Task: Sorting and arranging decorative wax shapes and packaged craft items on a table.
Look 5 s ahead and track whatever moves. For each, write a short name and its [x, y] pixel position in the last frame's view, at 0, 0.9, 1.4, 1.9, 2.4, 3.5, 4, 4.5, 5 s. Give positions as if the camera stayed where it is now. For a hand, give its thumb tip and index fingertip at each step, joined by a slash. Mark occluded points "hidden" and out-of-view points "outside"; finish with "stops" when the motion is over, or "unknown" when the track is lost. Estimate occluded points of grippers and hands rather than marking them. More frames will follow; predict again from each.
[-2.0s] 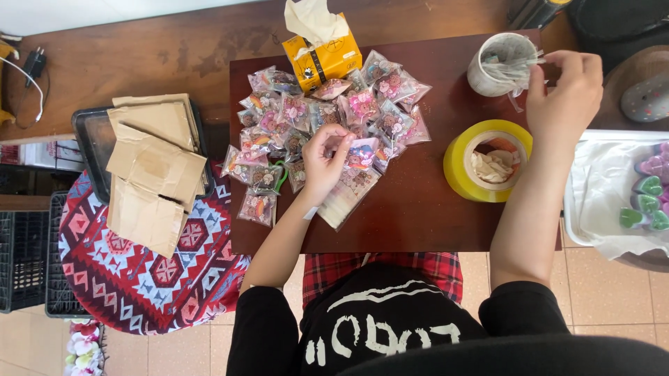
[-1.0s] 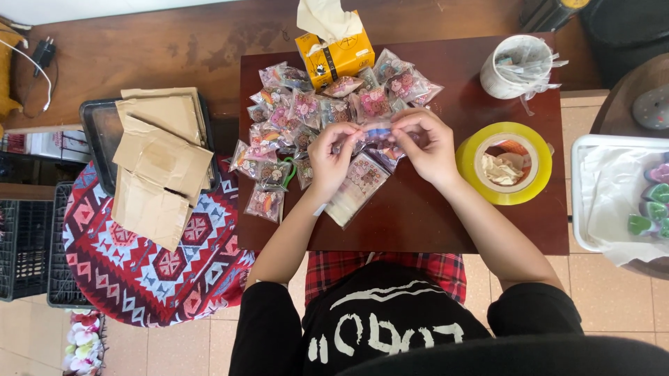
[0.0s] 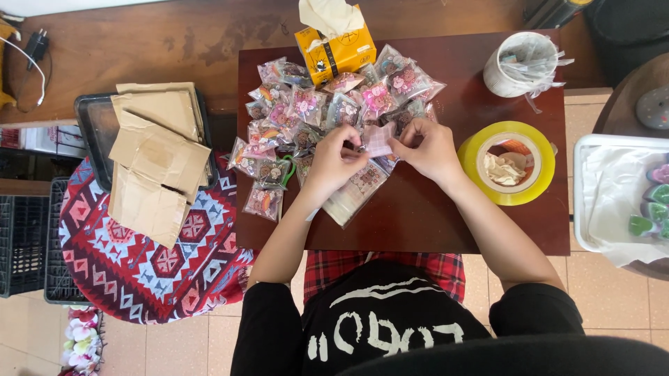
small clear printed packet with colorful wax: [378, 140] [382, 132] [390, 125] [390, 127] [387, 96] stops
green wax heart: hidden hidden hidden hidden hidden [604, 124] [514, 175] [408, 203] [388, 168]
green wax heart: hidden hidden hidden hidden hidden [613, 141] [641, 185] [450, 196] [411, 169]
pink wax heart: hidden hidden hidden hidden hidden [626, 126] [661, 166] [451, 174] [411, 150]
left hand: [367, 154]/[357, 144] [364, 139]/[365, 127] [360, 133]/[357, 120] [358, 130]/[355, 120] [443, 192]/[449, 177] [565, 140]/[580, 116] [503, 189]/[514, 165] [406, 210]/[406, 187] [475, 209]/[469, 172]
right hand: [393, 142]/[409, 148] [398, 141]/[397, 126] [404, 127]/[418, 111] [401, 133]/[404, 116] [569, 150]/[595, 126] [596, 145]/[629, 126] [617, 191]/[654, 175] [444, 206]/[451, 183] [471, 206]/[480, 179]

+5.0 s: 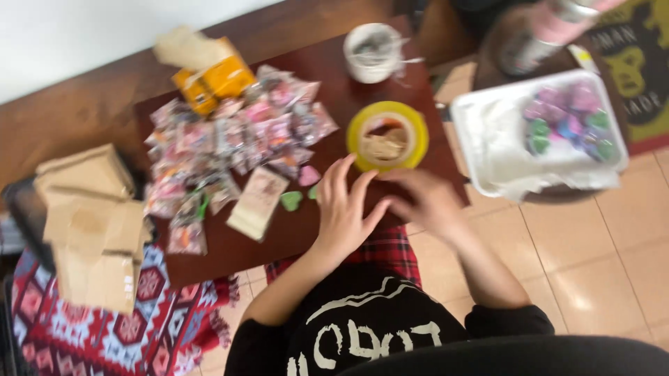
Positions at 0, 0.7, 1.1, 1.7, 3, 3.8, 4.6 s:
green wax heart: hidden hidden hidden hidden hidden [302, 140] [287, 136]
purple wax heart: hidden hidden [570, 123] [579, 119] hidden [342, 181] [342, 181]
dark blue wax heart: hidden hidden hidden [560, 121] hidden [352, 154] [352, 154]
crumpled cream tissue: [384, 145] [384, 145] [384, 145] [384, 145] [384, 145] [409, 144] [292, 129]
left hand: [387, 202]/[370, 170] [528, 156]/[535, 104] [526, 143]/[544, 114] [526, 136]/[546, 102] [319, 218]/[329, 192] [324, 148]/[294, 114] [302, 143]/[281, 125]
right hand: [389, 200]/[388, 174] [540, 128]/[576, 108] [547, 130]/[571, 114] [545, 134]/[571, 109] [360, 178]/[343, 158] [414, 142]/[418, 130] [297, 140]/[288, 124]

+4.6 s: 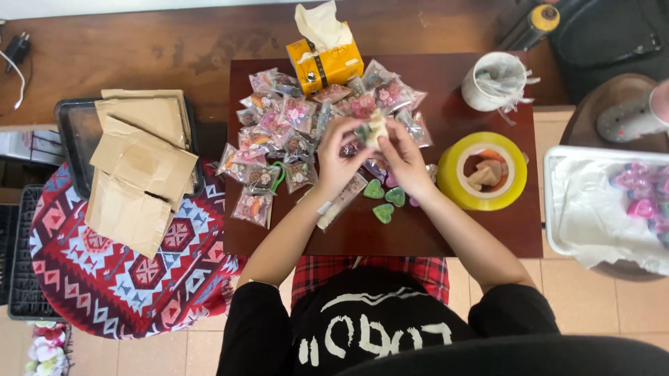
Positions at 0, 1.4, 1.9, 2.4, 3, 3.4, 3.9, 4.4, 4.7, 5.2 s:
pink wax heart: [392, 180] [392, 180] [392, 180] [392, 180] [392, 180] [392, 180] [396, 174] [399, 169] [400, 168] [403, 174]
green wax heart: [364, 134] [389, 166] [401, 175] [404, 170] [390, 143] [389, 139] [420, 156] stops
crumpled cream tissue: [376, 129] [395, 124] [406, 125] [410, 128] [400, 121] [413, 113] [476, 91] [461, 88] [457, 88] [449, 90]
left hand: [376, 144]/[362, 122] [382, 155]/[384, 136] [391, 165]/[405, 156] [395, 175]/[405, 162] [390, 163]/[376, 126] [389, 158]/[380, 126] [409, 163]/[423, 127] [399, 183]/[392, 153] [395, 180]/[394, 158] [391, 188]/[403, 163]
right hand: [380, 142]/[374, 124] [388, 138]/[381, 120] [404, 131]/[389, 137] [414, 126]/[392, 129] [396, 128]/[379, 128] [410, 125]/[410, 109] [479, 92]/[449, 77] [461, 86]/[444, 71] [460, 91]/[438, 79] [449, 93]/[427, 85]

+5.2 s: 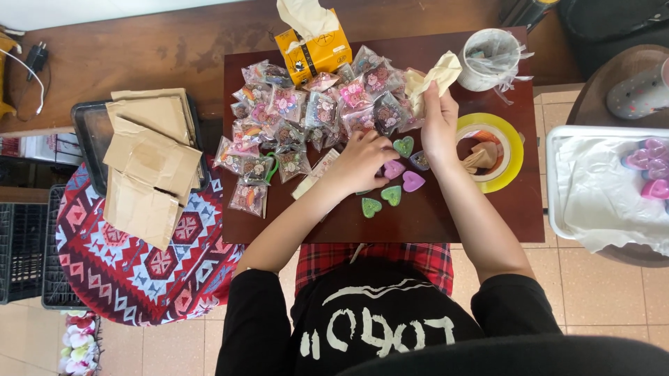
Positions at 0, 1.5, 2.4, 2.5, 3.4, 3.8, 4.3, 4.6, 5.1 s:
pink wax heart: [393, 168] [354, 145] [368, 153] [363, 149] [358, 143] [351, 141] [359, 140] [393, 165] [393, 173]
crumpled cream tissue: [432, 80] [375, 136] [379, 129] [382, 128] [371, 140] [364, 146] [392, 131] [448, 96] [445, 94]
left hand: [383, 182]/[395, 157] [372, 159]/[358, 123] [380, 167]/[370, 137] [377, 164]/[365, 133] [372, 159]/[359, 133] [374, 159]/[356, 132] [374, 156]/[359, 127] [397, 180]/[398, 145] [376, 201]/[370, 176]
right hand: [435, 84]/[413, 76] [373, 132]/[364, 125] [376, 136]/[369, 130] [372, 141]/[376, 116] [378, 140]/[364, 135] [369, 148]/[359, 126] [406, 119]/[404, 115] [464, 94]/[464, 80] [462, 92]/[460, 76]

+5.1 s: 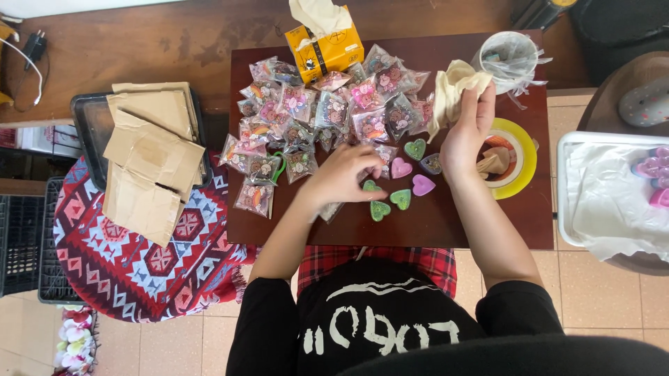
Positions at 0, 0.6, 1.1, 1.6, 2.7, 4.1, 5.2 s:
green wax heart: [372, 188] [370, 156] [369, 140] [369, 136] [367, 135] hidden hidden
dark blue wax heart: [432, 163] hidden hidden hidden hidden [436, 159] [385, 139]
crumpled cream tissue: [456, 90] [400, 115] [378, 143] [378, 141] [394, 126] [453, 89] [401, 118]
left hand: [382, 198]/[376, 172] [371, 175]/[379, 145] [373, 158]/[368, 130] [371, 155]/[367, 125] [370, 151]/[370, 123] [434, 176]/[430, 151] [393, 153]/[382, 123]
right hand: [473, 88]/[471, 72] [416, 112]/[408, 97] [388, 133]/[371, 121] [388, 133]/[382, 131] [395, 127]/[391, 117] [471, 80]/[471, 68] [402, 119]/[393, 116]

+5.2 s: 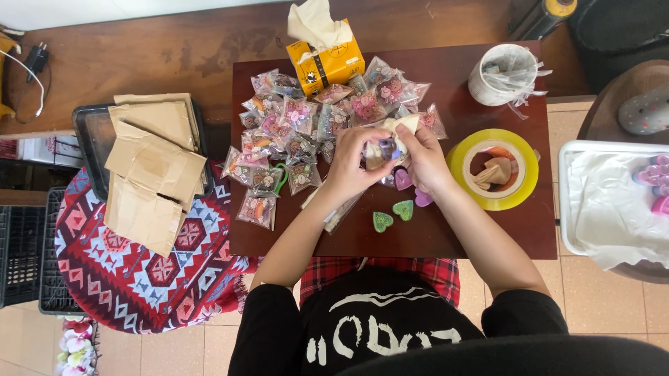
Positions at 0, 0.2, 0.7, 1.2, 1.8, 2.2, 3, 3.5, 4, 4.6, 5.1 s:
purple wax heart: [422, 197] [422, 197] [422, 197] [422, 197] [422, 197] [422, 197] [385, 143] [372, 133] [382, 142] [424, 191] [425, 197]
dark blue wax heart: [385, 149] [379, 144] [376, 144] [379, 145] [406, 161] [400, 167] [386, 179] [386, 179] [386, 179] hidden hidden
crumpled cream tissue: [400, 127] [397, 126] [391, 132] [396, 142] [442, 110] [463, 104] [397, 138] [392, 146] [396, 147] [453, 109] [448, 112]
left hand: [393, 162]/[382, 134] [390, 155]/[382, 130] [391, 158]/[377, 128] [395, 160]/[365, 125] [415, 174]/[415, 144] [430, 211]/[432, 178] [399, 158]/[383, 129] [387, 150]/[372, 123] [394, 159]/[383, 126] [429, 201]/[430, 181] [427, 213]/[431, 190]
right hand: [401, 129]/[393, 125] [403, 130]/[389, 127] [396, 133]/[385, 133] [395, 138]/[389, 133] [461, 100]/[447, 92] [484, 99]/[476, 82] [416, 125]/[380, 121] [392, 142]/[387, 129] [395, 138]/[391, 131] [465, 102]/[463, 101] [460, 102]/[460, 100]

